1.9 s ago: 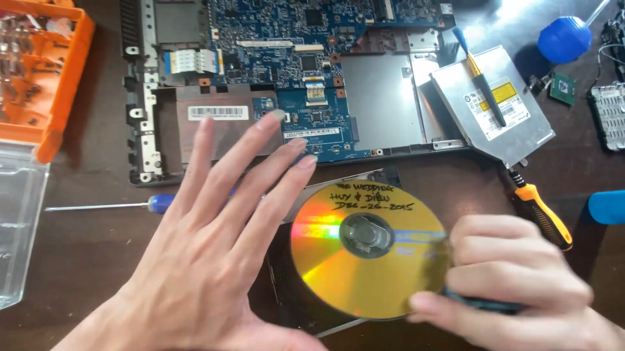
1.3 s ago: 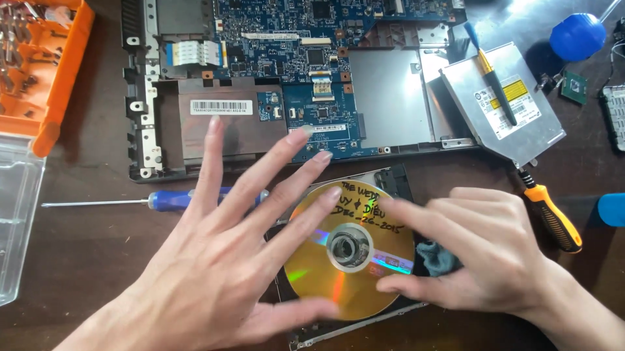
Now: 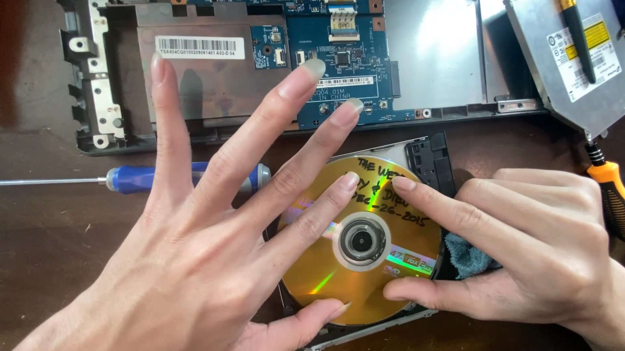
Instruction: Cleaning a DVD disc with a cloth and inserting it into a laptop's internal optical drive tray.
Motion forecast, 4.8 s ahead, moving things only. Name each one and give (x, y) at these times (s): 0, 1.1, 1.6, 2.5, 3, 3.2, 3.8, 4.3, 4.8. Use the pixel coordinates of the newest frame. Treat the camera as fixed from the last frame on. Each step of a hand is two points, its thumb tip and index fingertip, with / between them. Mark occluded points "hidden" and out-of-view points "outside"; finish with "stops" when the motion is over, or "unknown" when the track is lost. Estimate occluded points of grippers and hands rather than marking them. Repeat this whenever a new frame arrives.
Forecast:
gold DVD disc: (361, 241) (356, 240) (356, 240) (363, 242) (358, 243) (360, 245) (369, 254) (366, 259) (358, 270)
blue-grey cleaning cloth: (467, 256) (485, 255) (477, 256) (474, 257) (477, 251) (477, 249) (483, 246) (491, 258) (498, 290)
left hand: (347, 306)/(333, 200) (340, 292)/(325, 200) (340, 287)/(325, 198) (357, 293)/(340, 204) (347, 296)/(331, 202) (361, 293)/(342, 196) outside/(362, 172) outside/(358, 197) outside/(346, 193)
right hand: (384, 293)/(405, 181) (389, 297)/(379, 226) (395, 271)/(373, 231) (397, 263)/(377, 232) (420, 266)/(409, 196) (400, 262)/(410, 188) (428, 277)/(421, 184) (459, 319)/(428, 208) outside/(423, 241)

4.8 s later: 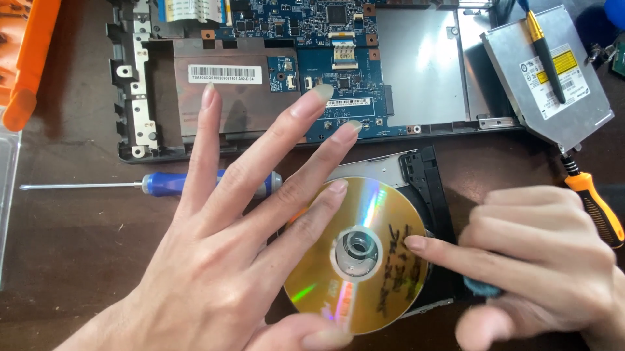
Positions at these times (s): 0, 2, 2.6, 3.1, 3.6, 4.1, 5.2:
gold DVD disc: (356, 254) (610, 283) (528, 282) (521, 285) stops
black optical drive tray: (363, 244) (363, 244) (370, 279) (368, 287) (366, 310) stops
blue-grey cleaning cloth: (481, 286) (509, 167) stops
left hand: (346, 328)/(346, 193) outside/(338, 303) outside/(345, 281) outside/(332, 272) outside/(342, 283) outside/(320, 266) outside/(320, 328)
right hand: (460, 338)/(412, 239) outside (607, 249)/(603, 255) (518, 303)/(527, 283) outside/(394, 289) outside/(382, 287) (480, 341)/(555, 257)

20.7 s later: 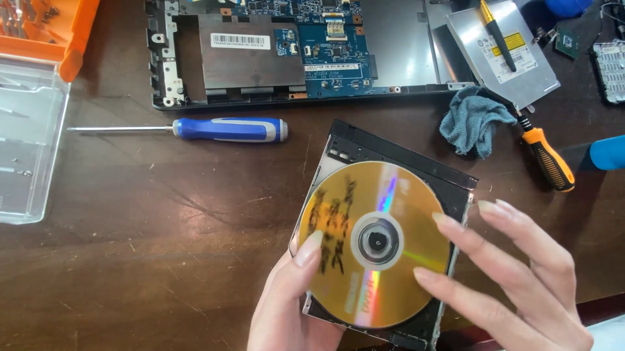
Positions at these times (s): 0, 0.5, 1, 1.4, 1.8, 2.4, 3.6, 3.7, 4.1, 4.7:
gold DVD disc: hidden (383, 245) (381, 256) (391, 273) (350, 152) (346, 95) (343, 115) stops
black optical drive tray: hidden (385, 235) (381, 237) (394, 227) (350, 150) (361, 95) (355, 115) stops

